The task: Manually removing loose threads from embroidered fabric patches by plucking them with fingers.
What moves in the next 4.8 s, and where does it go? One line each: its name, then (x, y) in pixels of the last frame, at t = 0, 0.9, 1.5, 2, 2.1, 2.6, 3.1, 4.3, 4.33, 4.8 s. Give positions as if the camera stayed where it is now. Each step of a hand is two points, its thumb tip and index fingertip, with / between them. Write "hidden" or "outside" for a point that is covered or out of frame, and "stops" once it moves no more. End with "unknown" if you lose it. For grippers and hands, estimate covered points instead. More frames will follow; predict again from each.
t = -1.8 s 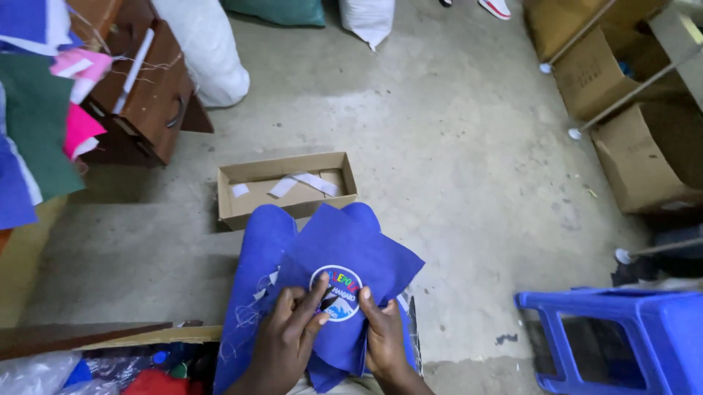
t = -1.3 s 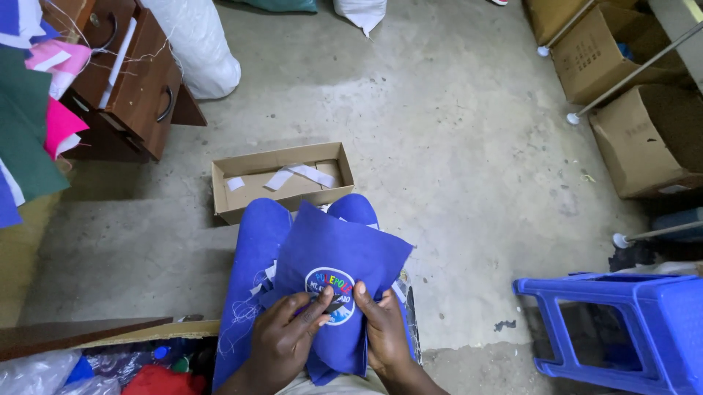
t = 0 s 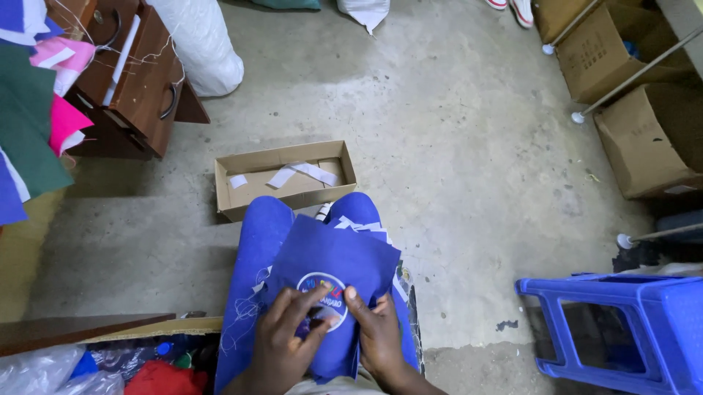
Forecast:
blue fabric square with round embroidered logo: (330, 285) (339, 277) (346, 274) (347, 271) (347, 272) (344, 273) (331, 278) (335, 284) (335, 282) (327, 289)
small purple thread snips with black blades: (313, 318) (318, 307) (331, 313) (330, 310) (328, 311) (324, 316) (320, 321) hidden hidden hidden
left hand: (321, 325)/(326, 286) (324, 320)/(322, 283) (334, 323)/(331, 289) (331, 323)/(332, 291) (329, 322)/(332, 292) (319, 311)/(332, 290) (316, 320)/(329, 295) (317, 363)/(348, 347) outside/(369, 390) (311, 306)/(329, 279)
right hand: (353, 293)/(348, 289) (362, 288)/(356, 298) (364, 288)/(346, 289) (362, 291)/(347, 288) (361, 289)/(344, 287) (362, 287)/(342, 290) (348, 295)/(341, 293) (372, 284)/(361, 278) (371, 287)/(360, 281) (373, 290)/(361, 289)

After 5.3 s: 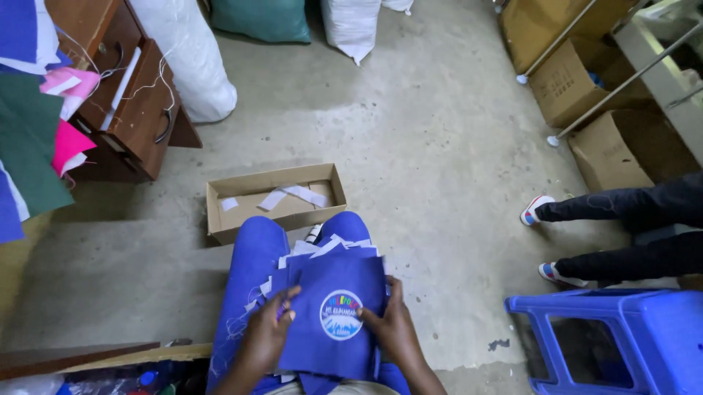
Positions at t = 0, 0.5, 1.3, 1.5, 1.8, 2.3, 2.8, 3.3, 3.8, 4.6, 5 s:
blue fabric square with round embroidered logo: (334, 313) (333, 305) (327, 296) (329, 298) (328, 295) (321, 280) (321, 280) (321, 280) (321, 280) hidden hidden
green fabric square with round embroidered logo and white backing: hidden hidden hidden hidden hidden outside outside outside (315, 272) (337, 269) (334, 269)
small purple thread snips with black blades: (282, 308) hidden hidden hidden (288, 325) hidden hidden hidden (320, 322) (253, 295) (312, 312)
left hand: (291, 315)/(295, 287) (334, 324)/(356, 304) (322, 335)/(339, 318) (321, 335)/(337, 320) (278, 322)/(296, 306) (186, 257)/(186, 244) outside outside (311, 312)/(317, 293) (280, 289)/(263, 252) (314, 324)/(312, 296)
right hand: (359, 313)/(382, 278) (371, 313)/(380, 281) (361, 297)/(367, 273) (350, 308)/(346, 284) (348, 307)/(347, 281) (348, 293)/(351, 273) (355, 274)/(355, 262) (344, 280)/(341, 277) (345, 308)/(325, 291) (369, 281)/(352, 267) (372, 285)/(352, 271)

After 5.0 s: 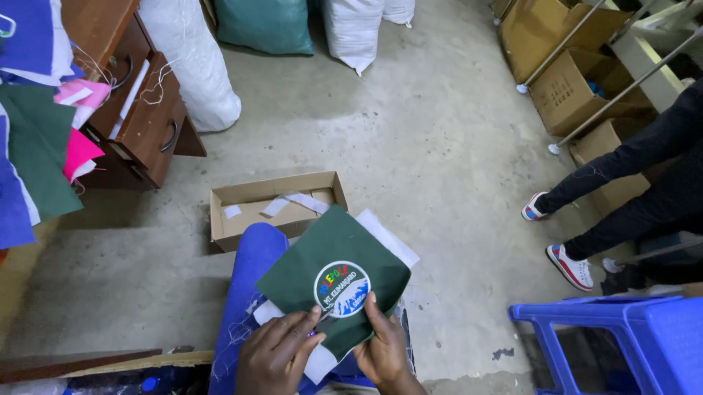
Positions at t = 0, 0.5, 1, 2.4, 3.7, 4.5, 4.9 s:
green fabric square with round embroidered logo and white backing: (335, 283) (337, 281) (340, 284) (347, 286) (344, 290) (350, 286) (350, 287)
left hand: (316, 339)/(314, 310) (316, 338)/(315, 314) (319, 340)/(321, 319) (323, 344)/(324, 321) (320, 342)/(323, 322) (329, 340)/(324, 314) (330, 340)/(326, 315)
right hand: (373, 298)/(353, 285) (377, 301)/(362, 286) (374, 299)/(359, 287) (357, 302)/(359, 280) (352, 311)/(357, 291) stops

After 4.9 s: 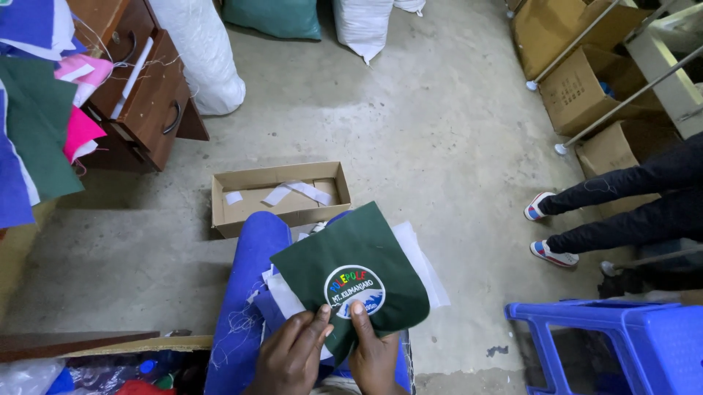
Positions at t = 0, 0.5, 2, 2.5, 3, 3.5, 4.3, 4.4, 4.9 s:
green fabric square with round embroidered logo and white backing: (351, 282) (353, 282) (345, 284) (341, 287) (340, 289) stops
small purple thread snips with black blades: (320, 321) (321, 319) (309, 318) (309, 320) (309, 321) hidden hidden hidden (287, 310)
left hand: (328, 334)/(325, 309) (327, 331)/(318, 308) (313, 327)/(312, 301) (314, 333)/(314, 310) (314, 332)/(312, 305) (300, 324)/(313, 320) (308, 328)/(309, 308) (308, 329)/(307, 308) (302, 321)/(311, 295)
right hand: (357, 307)/(357, 290) (356, 311)/(358, 288) (351, 307)/(355, 283) (347, 313)/(348, 291) stops

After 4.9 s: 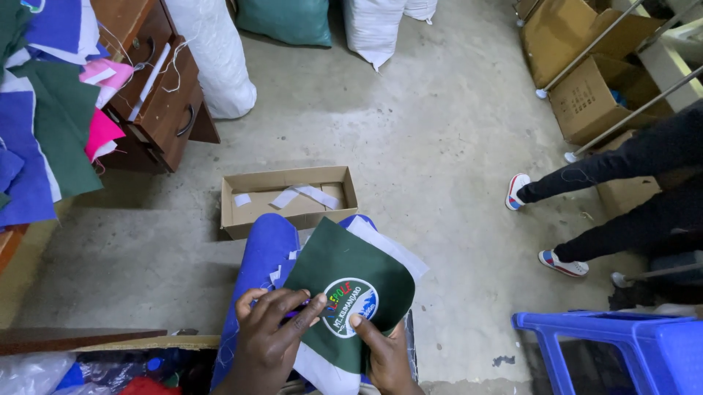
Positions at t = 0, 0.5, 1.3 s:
right hand: (355, 322)/(364, 291) (351, 326)/(353, 296) (358, 313)/(350, 300)

